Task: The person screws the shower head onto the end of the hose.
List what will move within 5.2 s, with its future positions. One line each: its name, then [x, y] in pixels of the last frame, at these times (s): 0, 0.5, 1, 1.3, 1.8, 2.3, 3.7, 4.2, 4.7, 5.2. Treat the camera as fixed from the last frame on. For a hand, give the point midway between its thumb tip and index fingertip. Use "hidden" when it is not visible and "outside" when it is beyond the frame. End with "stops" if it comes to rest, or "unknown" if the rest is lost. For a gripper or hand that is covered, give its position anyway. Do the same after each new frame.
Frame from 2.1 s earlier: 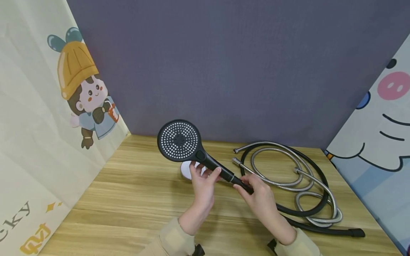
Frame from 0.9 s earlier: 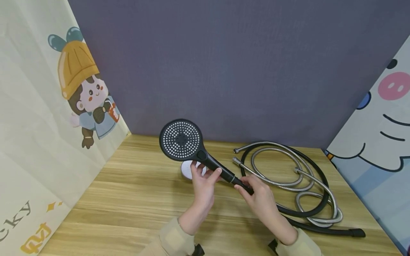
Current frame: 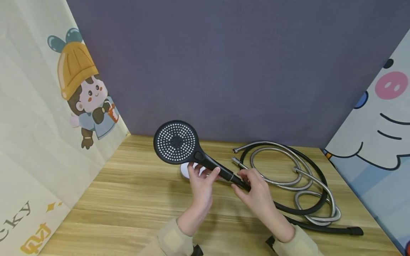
large black shower head: [190, 151] [191, 152] [191, 154] [193, 153] [194, 155] [199, 150] [205, 166] [202, 174] [200, 180] [197, 187]
left hand: [210, 163] [211, 166] [212, 167] [214, 167] [213, 172] [209, 179] [170, 167] [165, 162] [169, 167] [170, 176]
right hand: [238, 182] [231, 179] [231, 179] [233, 178] [236, 178] [239, 176] [247, 187] [245, 192] [243, 196] [240, 200]

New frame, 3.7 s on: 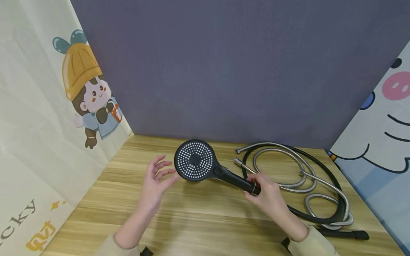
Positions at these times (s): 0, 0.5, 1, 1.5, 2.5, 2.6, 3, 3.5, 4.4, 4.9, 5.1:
large black shower head: [208, 166] [204, 175] [202, 181] [199, 188] [194, 197] stops
left hand: [172, 167] [167, 163] [171, 168] [172, 177] [169, 188] [169, 188] [169, 189] [168, 187] [175, 167] [182, 160] [185, 159]
right hand: [250, 188] [248, 193] [246, 197] [242, 202] [233, 208] [233, 209] [232, 210] [232, 209] [238, 188] [236, 179] [235, 178]

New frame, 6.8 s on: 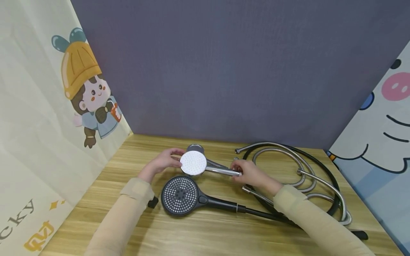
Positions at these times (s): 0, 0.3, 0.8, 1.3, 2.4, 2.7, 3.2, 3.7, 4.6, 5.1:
white-faced chrome shower head: [203, 165] [206, 162] [209, 161] [212, 160] [213, 157] [213, 154] [218, 146] [219, 142] [212, 143] [211, 143]
left hand: [185, 159] [186, 157] [188, 155] [188, 155] [188, 157] [188, 156] [191, 161] [210, 170] [231, 166] [233, 160]
right hand: [234, 175] [237, 171] [240, 168] [245, 166] [254, 160] [256, 159] [260, 155] [259, 153] [253, 156] [252, 157]

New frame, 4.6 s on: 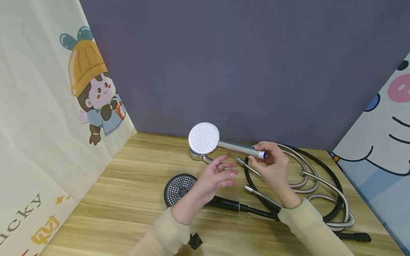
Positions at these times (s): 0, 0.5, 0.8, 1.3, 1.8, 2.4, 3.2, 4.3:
white-faced chrome shower head: [216, 142] [215, 142] [212, 139] [207, 136] [205, 135] [202, 137] [205, 136] [190, 139]
left hand: [234, 165] [236, 159] [234, 157] [229, 154] [225, 153] [222, 155] [221, 155] [205, 157]
right hand: [256, 155] [255, 156] [252, 159] [243, 164] [237, 167] [235, 171] [233, 174] [249, 184]

